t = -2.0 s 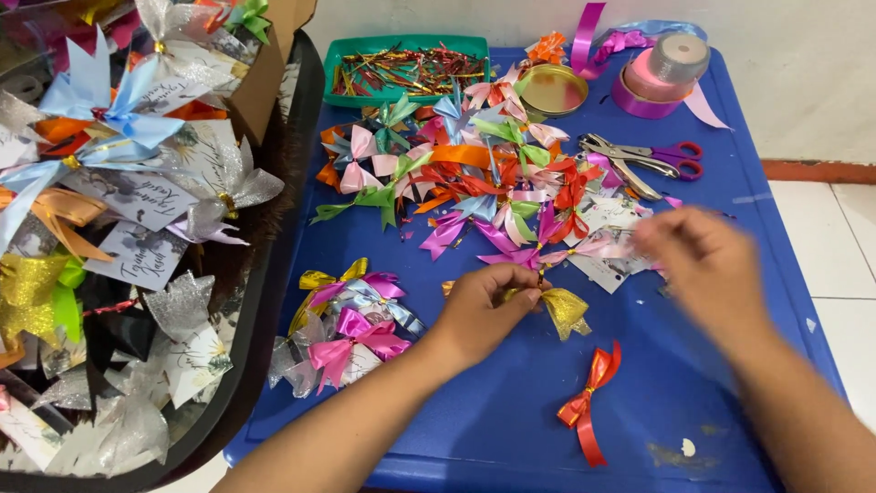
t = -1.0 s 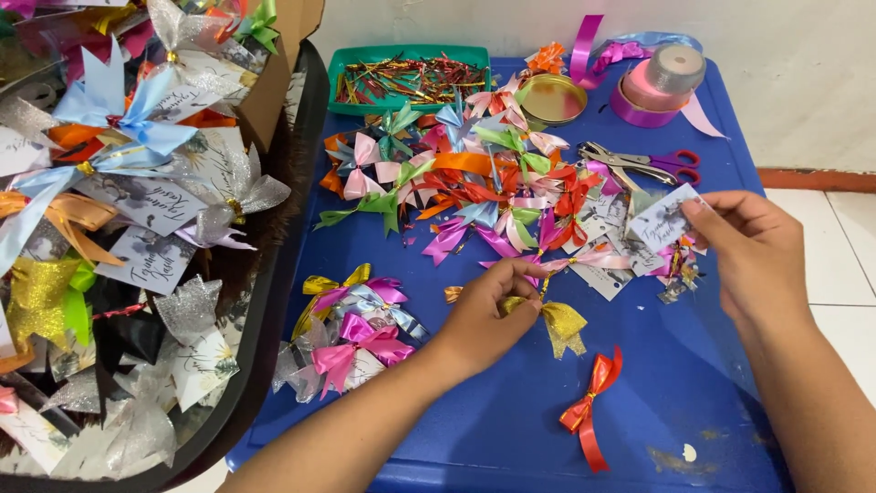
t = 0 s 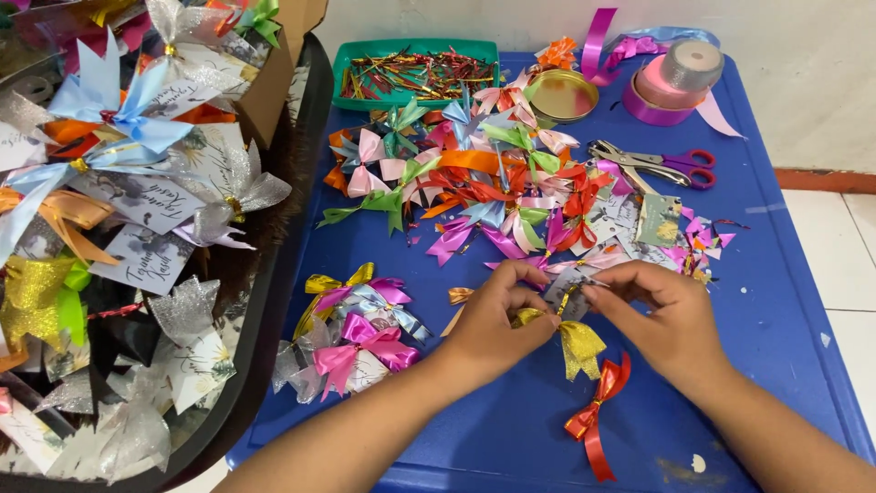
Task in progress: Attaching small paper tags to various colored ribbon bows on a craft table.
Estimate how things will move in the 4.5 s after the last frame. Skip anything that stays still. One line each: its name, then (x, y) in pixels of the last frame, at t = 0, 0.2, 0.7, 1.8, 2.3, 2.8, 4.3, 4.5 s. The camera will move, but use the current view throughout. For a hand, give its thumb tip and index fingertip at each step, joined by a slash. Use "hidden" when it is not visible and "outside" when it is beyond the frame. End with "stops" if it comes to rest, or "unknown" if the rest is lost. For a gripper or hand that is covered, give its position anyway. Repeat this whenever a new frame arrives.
small printed paper tag: (572, 286) (570, 290) (590, 279) (562, 281) (549, 320) (538, 357) (553, 366) (553, 366)
right hand: (589, 295)/(590, 287) (588, 297)/(591, 289) (595, 296)/(600, 297) (581, 305)/(575, 294) (581, 316)/(562, 313) (564, 328)/(560, 297) (566, 327)/(557, 311) (566, 323)/(564, 312)

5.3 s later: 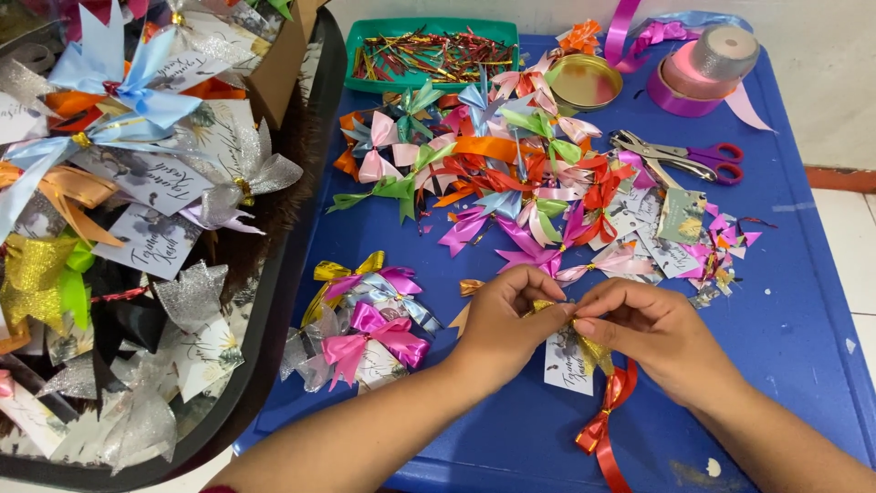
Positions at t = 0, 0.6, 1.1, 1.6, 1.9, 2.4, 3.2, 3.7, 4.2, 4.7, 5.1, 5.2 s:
gold glitter ribbon bow: (579, 329) (579, 322) (585, 332) (590, 333) (584, 325) (587, 335) (586, 335) (572, 313) stops
small printed paper tag: (568, 363) (587, 363) (577, 362) (570, 364) (573, 360) (571, 368) (567, 368) (572, 348) (568, 352) stops
left hand: (570, 307)/(559, 299) (578, 311)/(568, 303) (584, 316)/(577, 309) (586, 311)/(576, 310) (586, 316)/(576, 299) (580, 343)/(589, 317) (578, 333)/(582, 320) (566, 299)/(564, 295) (573, 301)/(573, 303) stops
right hand: (582, 326)/(577, 321) (577, 328)/(586, 321) (584, 328)/(569, 312) (592, 309)/(580, 312) (596, 303)/(586, 308) (607, 295)/(601, 303) (608, 293)/(603, 301) (587, 317)/(577, 312) (577, 327)/(578, 311) (583, 321)/(582, 313) (590, 315)/(588, 306) (590, 315)/(588, 306)

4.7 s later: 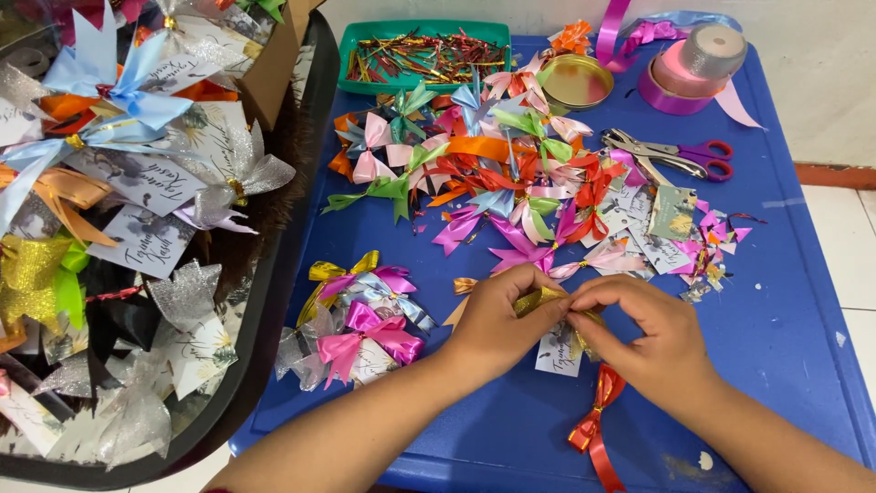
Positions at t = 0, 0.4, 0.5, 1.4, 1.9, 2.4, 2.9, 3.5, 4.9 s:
gold glitter ribbon bow: (560, 310) (560, 307) (560, 307) (569, 311) (574, 318) (576, 323) (579, 331) (575, 326) (546, 312)
left hand: (568, 300)/(567, 304) (567, 299)/(567, 304) (567, 298)/(568, 304) (570, 304)/(569, 305) (567, 311)/(577, 306) (552, 318)/(574, 315) (569, 325)/(576, 322) (573, 319)/(574, 319) (553, 301)/(544, 282)
right hand: (574, 316)/(573, 308) (581, 311)/(579, 302) (581, 310)/(579, 301) (572, 323)/(571, 318) (584, 315)/(575, 297) (589, 309)/(582, 294) (585, 309)/(586, 295) (591, 304)/(596, 297) (568, 330)/(563, 316)

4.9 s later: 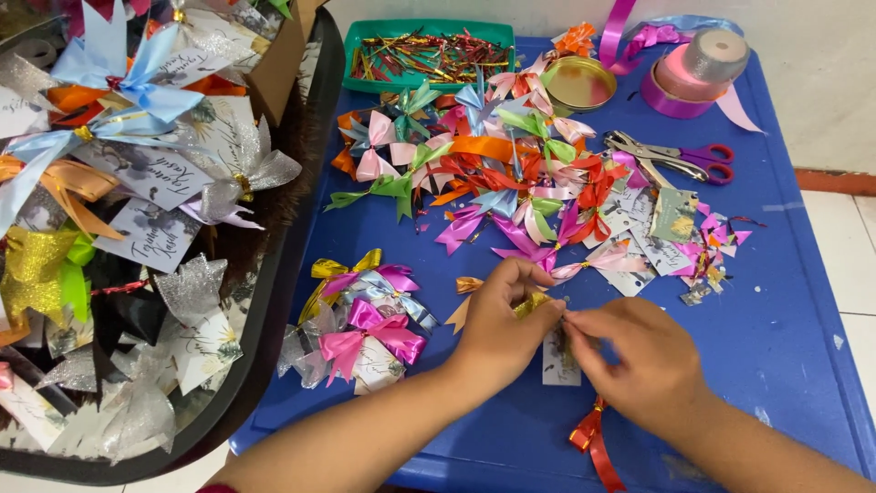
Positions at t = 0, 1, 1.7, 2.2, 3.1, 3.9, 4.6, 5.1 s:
gold glitter ribbon bow: (550, 312) (559, 329) (640, 211) (408, 270) (407, 299) stops
small printed paper tag: (560, 360) hidden (621, 244) (419, 297) (418, 324) (406, 327) stops
light orange ribbon bow: (467, 290) (467, 290) (467, 290) (467, 290) hidden (473, 295) (642, 199) (627, 235)
red satin ribbon bow: (593, 427) (593, 427) (593, 427) hidden hidden hidden (585, 383) (532, 308)
left hand: (557, 301)/(549, 283) (565, 324)/(564, 291) (594, 351)/(584, 300) (599, 475)/(653, 427) (621, 473)/(666, 430) (609, 464)/(640, 467) outside/(652, 487) (565, 359)/(571, 364)
right hand: (573, 330)/(568, 316) (578, 325)/(573, 324) (645, 242)/(655, 226) (414, 285)/(417, 260) (407, 320)/(407, 279) (498, 297)/(473, 284) (642, 234)/(651, 201) (625, 249)/(624, 235)

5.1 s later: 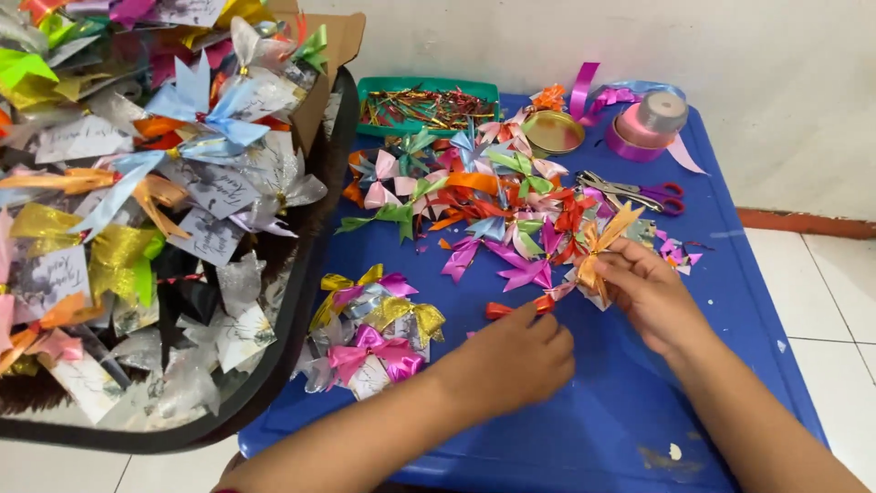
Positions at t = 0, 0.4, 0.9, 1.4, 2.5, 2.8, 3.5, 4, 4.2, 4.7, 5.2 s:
light orange ribbon bow: (598, 252) (594, 252) (557, 261) (524, 271) (459, 267) stops
light pink ribbon bow: (382, 179) (382, 179) (382, 179) (382, 179) (382, 179) (365, 171) (520, 160) (538, 212) (558, 266) (559, 286) (555, 296)
left hand: (549, 355)/(555, 361) (581, 431)/(587, 428) (576, 423)/(582, 419) (572, 412)/(574, 410) (537, 360)/(550, 326) (534, 334)/(539, 326) (540, 362)/(552, 331) (549, 369)/(547, 323) (538, 354)/(534, 302) (534, 300)/(526, 274) (542, 291)/(544, 289)
right hand: (597, 263)/(596, 252) (589, 265)/(585, 262) (569, 281)/(565, 248) (564, 286)/(551, 270) (440, 232)/(427, 221) (376, 183)/(357, 174) (517, 163)/(515, 170) (541, 205)/(522, 189) (564, 269)/(559, 230) (568, 290)/(562, 279) (559, 310)/(559, 289)

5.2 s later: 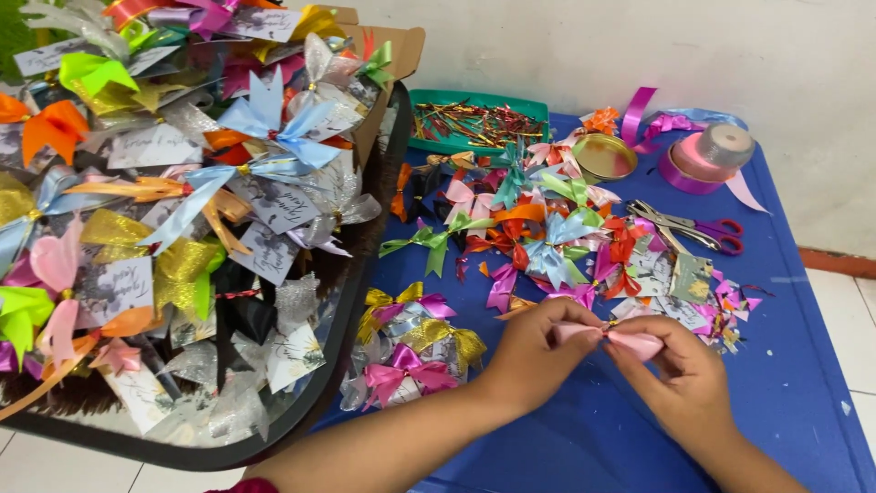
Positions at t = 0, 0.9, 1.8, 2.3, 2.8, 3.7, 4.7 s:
left hand: (599, 333)/(601, 330) (589, 328)/(587, 314) (602, 338)/(603, 331) (600, 339)/(600, 333) (595, 335)/(585, 308) (592, 332)/(580, 311) (608, 349)/(602, 315)
right hand: (613, 353)/(615, 330) (614, 345)/(612, 329) (612, 352)/(609, 332) (609, 351)/(610, 339) (612, 346)/(617, 337) (614, 345)/(614, 355) (679, 306)/(641, 320)

